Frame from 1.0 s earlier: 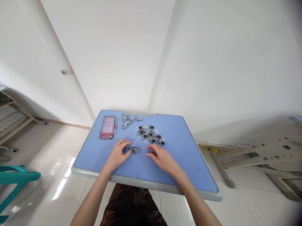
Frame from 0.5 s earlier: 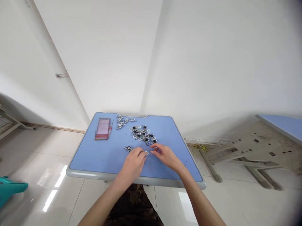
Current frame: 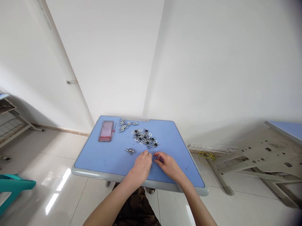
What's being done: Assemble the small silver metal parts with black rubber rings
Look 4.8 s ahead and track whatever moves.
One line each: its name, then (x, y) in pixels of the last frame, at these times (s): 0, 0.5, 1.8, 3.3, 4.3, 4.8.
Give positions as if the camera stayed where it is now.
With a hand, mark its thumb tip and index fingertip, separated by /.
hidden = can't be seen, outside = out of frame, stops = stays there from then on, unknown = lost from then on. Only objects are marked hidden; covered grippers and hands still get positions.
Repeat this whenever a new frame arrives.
left hand: (146, 159)/(151, 160) (139, 161)/(143, 161) (127, 150)/(133, 149) (130, 152)/(131, 149) stops
right hand: (156, 159)/(153, 157) (146, 160)/(145, 162) (135, 149)/(135, 151) (136, 151)/(135, 151) (136, 154)/(136, 155) (136, 155)/(136, 157)

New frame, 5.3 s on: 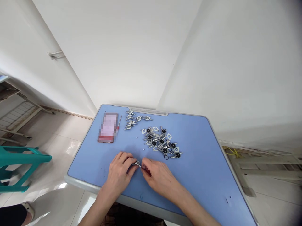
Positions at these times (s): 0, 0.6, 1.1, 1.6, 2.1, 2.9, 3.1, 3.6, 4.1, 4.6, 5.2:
silver pronged metal part with black center: (136, 163) (136, 166) (137, 166) (136, 167) (136, 166) (136, 166) (136, 166) (136, 167) (135, 167) (135, 167) (146, 174)
left hand: (136, 164)/(137, 162) (137, 165)/(137, 164) (137, 167)/(137, 164) (136, 168)/(137, 164) (135, 166)/(137, 163) (136, 166)/(138, 163) (134, 165)/(138, 162) (134, 166)/(138, 162) (135, 169)/(138, 161) (135, 167)/(137, 164) (145, 174)/(147, 171)
right hand: (145, 168)/(145, 172) (146, 170)/(147, 174) (146, 171)/(147, 174) (146, 170)/(147, 174) (146, 170)/(147, 174) (143, 169)/(144, 174) (141, 171)/(144, 177) (140, 172)/(143, 176) (146, 170)/(146, 171) (144, 169)/(145, 173) (155, 175)/(158, 180)

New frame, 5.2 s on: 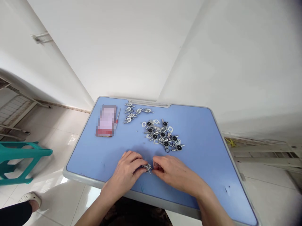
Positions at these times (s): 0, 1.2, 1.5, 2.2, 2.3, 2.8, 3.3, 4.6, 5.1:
silver pronged metal part with black center: (147, 167) (148, 167) (147, 165) (145, 164) (145, 163) (145, 163) (144, 163) stops
left hand: (146, 167)/(148, 164) (146, 167)/(149, 164) (145, 166)/(148, 163) (143, 165)/(146, 162) (144, 165)/(146, 162) (144, 164)/(146, 161) (144, 165)/(146, 161) (143, 163)/(144, 160) (143, 163)/(143, 159)
right hand: (157, 168)/(160, 173) (163, 163)/(166, 165) (161, 163)/(163, 165) (155, 165)/(157, 169) (154, 165)/(157, 169) (153, 163)/(154, 167) (153, 163)/(155, 168) (153, 165)/(154, 168) (151, 163)/(154, 166)

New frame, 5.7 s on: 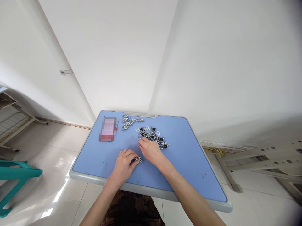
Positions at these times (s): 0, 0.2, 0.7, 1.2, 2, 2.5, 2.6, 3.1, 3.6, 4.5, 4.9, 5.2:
small red-handled screwdriver: hidden hidden hidden hidden hidden (148, 146) (148, 145) (150, 150) (148, 151) (146, 149) (142, 151) (142, 149)
right hand: (141, 145)/(140, 146) (142, 147)/(140, 148) (143, 155)/(141, 160) (143, 155)/(143, 161) (141, 156)/(144, 159) (145, 149)/(144, 151) (146, 147)/(143, 149) (152, 147)/(149, 148) (146, 152)/(145, 156) (142, 152)/(143, 153) (140, 150)/(137, 153) (142, 149)/(136, 145)

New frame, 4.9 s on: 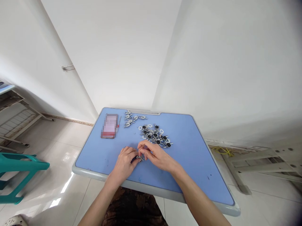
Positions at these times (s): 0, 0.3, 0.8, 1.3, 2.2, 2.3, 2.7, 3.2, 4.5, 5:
small red-handled screwdriver: (143, 149) (143, 148) (144, 151) (144, 151) (144, 151) (144, 150) (144, 151) (145, 151) (145, 150) (154, 147)
right hand: (141, 148)/(138, 151) (143, 147)/(137, 143) (145, 148)/(143, 150) (146, 148)/(143, 151) (144, 150)/(139, 147) (146, 150)/(137, 145) (143, 150)/(143, 151) (144, 149)/(143, 151) (142, 150)/(143, 151) (152, 137)/(153, 142)

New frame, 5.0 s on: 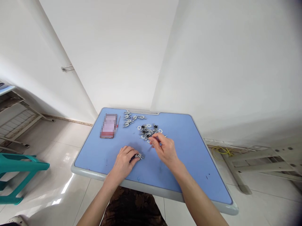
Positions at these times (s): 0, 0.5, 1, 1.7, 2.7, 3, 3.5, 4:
right hand: (151, 136)/(151, 141) (143, 138)/(141, 138) (141, 138)/(140, 140) (140, 149)/(139, 153) (143, 147)/(141, 149) (146, 148)/(145, 151) (149, 157)/(150, 162) (148, 155)/(149, 162)

